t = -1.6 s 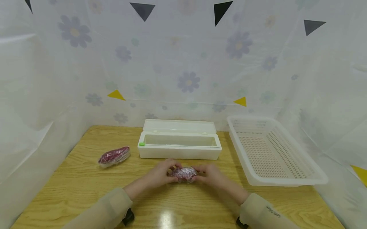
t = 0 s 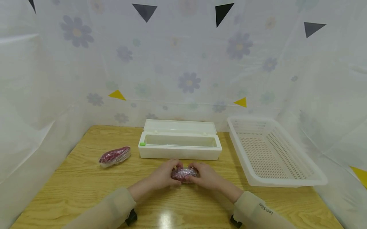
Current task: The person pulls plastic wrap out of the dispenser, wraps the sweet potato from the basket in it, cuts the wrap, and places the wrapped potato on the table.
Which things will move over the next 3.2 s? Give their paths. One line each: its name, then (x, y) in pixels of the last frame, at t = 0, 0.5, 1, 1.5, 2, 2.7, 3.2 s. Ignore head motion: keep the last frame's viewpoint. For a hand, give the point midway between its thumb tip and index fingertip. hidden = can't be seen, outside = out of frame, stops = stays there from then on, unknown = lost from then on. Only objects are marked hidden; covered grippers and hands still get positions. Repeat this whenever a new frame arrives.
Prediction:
plastic-wrapped purple sweet potato: (185, 174) (184, 178) (183, 178) (181, 179) (169, 171) (139, 163) (129, 165)
left hand: (185, 176) (185, 174) (185, 174) (183, 175) (170, 168) (141, 164) (132, 163)
right hand: (188, 174) (190, 173) (191, 173) (191, 176) (198, 169) (212, 165) (213, 168)

